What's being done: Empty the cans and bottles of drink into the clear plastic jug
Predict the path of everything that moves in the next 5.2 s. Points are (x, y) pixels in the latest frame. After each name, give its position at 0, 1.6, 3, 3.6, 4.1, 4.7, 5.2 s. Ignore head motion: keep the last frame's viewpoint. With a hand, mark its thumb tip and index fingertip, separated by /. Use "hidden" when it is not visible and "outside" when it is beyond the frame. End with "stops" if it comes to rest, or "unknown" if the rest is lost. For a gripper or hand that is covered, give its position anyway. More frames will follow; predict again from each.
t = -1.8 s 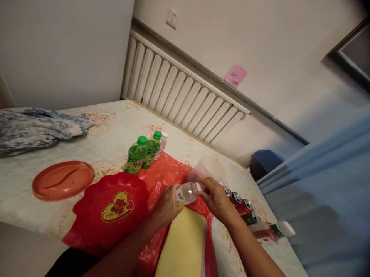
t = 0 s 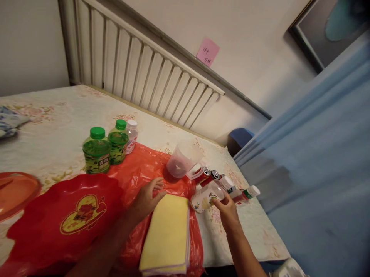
clear bottle with yellow label: (209, 196) (227, 210) (224, 195) (224, 193) (224, 191) (224, 190) (223, 193)
white bottle cap: (227, 182) (242, 204) (237, 188) (236, 186) (237, 183) (237, 182) (236, 185)
left hand: (165, 190)/(163, 180) (144, 213)/(143, 209) stops
right hand: (213, 197)/(215, 186) (222, 217)/(227, 215) (219, 216)/(217, 204) (216, 210)/(215, 200) (217, 206)/(216, 197) (216, 205)/(215, 196) (213, 205)/(211, 194)

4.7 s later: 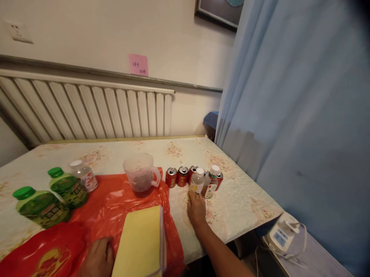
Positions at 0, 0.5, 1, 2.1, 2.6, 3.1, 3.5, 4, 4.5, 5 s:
green tea bottle: (42, 208) (42, 208) (42, 208) (42, 208) (36, 210) (31, 211) (56, 214) (95, 244) (116, 237) (121, 257)
green bottle cap: (24, 192) (24, 192) (24, 192) (24, 192) (17, 192) (10, 192) (20, 192) (88, 216) (127, 216) (151, 238)
left hand: (110, 245)/(112, 241) (110, 245)/(112, 241) (110, 245)/(112, 241) (100, 243)/(104, 243) unknown
right hand: (192, 201)/(189, 193) (188, 203)/(184, 193) (186, 204)/(184, 191) (178, 215)/(176, 205) (176, 218)/(170, 207) (176, 219)/(170, 209) (177, 215)/(174, 208) (177, 214)/(175, 207) (168, 209)/(166, 204) (149, 244)/(146, 241)

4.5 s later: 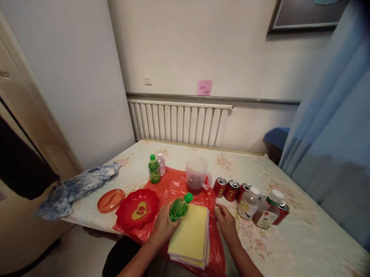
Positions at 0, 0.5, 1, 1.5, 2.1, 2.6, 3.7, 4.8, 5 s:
green tea bottle: (179, 209) (180, 225) (183, 228) (179, 232) (175, 212) (176, 186) (179, 186) stops
green bottle cap: (188, 198) (204, 221) (207, 228) (200, 231) (204, 224) (195, 214) stops
left hand: (179, 218)/(178, 205) (175, 234)/(182, 215) (177, 236)/(185, 218) (172, 240)/(181, 222) (174, 222)/(173, 206) (178, 190)/(172, 181) (178, 192)/(173, 182) stops
right hand: (218, 209)/(215, 205) (203, 225)/(200, 222) (208, 234)/(202, 225) (201, 231)/(200, 229) (202, 227)/(202, 221) (194, 216)/(192, 210) (208, 180)/(214, 178) (207, 159)/(214, 168) (207, 158)/(215, 167)

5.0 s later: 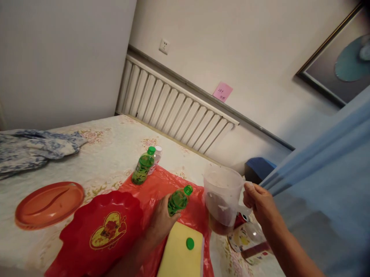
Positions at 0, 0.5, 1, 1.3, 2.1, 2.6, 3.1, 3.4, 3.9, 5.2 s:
right hand: (245, 183)/(251, 197) (241, 183)/(253, 196) (235, 180)/(246, 191) (233, 179)/(245, 189) (231, 177)/(241, 187) (229, 176)/(242, 185) (229, 175)/(240, 185) (229, 175)/(239, 185) (229, 175)/(238, 185) (229, 175)/(233, 183)

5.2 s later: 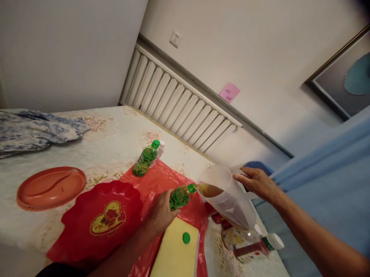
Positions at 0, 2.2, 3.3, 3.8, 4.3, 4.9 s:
green bottle cap: (186, 238) (186, 238) (186, 238) (186, 238) (189, 233) (196, 188)
clear plastic jug: (226, 197) (223, 195) (206, 177) stops
right hand: (233, 175)/(236, 183) (232, 174)/(236, 181) (221, 179)/(220, 187) (220, 203)/(218, 202) (190, 236)/(188, 229) (197, 192)/(192, 185)

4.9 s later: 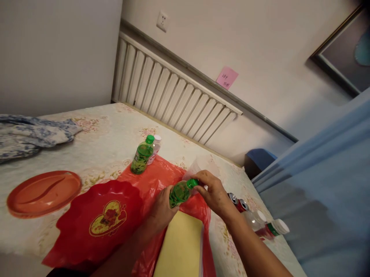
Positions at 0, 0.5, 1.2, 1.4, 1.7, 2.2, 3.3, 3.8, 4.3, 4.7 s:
green tea bottle: (180, 192) (180, 192) (181, 192) (182, 192) (182, 193) (183, 194) (183, 196) (181, 194) (200, 203) (229, 214)
green bottle cap: (195, 182) (193, 181) (194, 183) (195, 182) (194, 182) (196, 184) (197, 185) (192, 183) (204, 182) (229, 193)
left hand: (175, 204)/(176, 188) (176, 203)/(175, 187) (177, 203)/(177, 187) (178, 202)/(177, 187) (177, 205)/(178, 187) (178, 205)/(179, 187) (178, 205)/(179, 189) (178, 205)/(177, 186) (203, 217)/(199, 195) (233, 227)/(228, 204)
right hand: (195, 186)/(189, 179) (194, 185)/(184, 181) (191, 189)/(191, 175) (189, 193)/(194, 176) (178, 203)/(183, 191) (199, 190)/(199, 175) (194, 191)/(198, 177) (199, 214)/(202, 200) (238, 265)/(231, 256) (240, 264)/(234, 264)

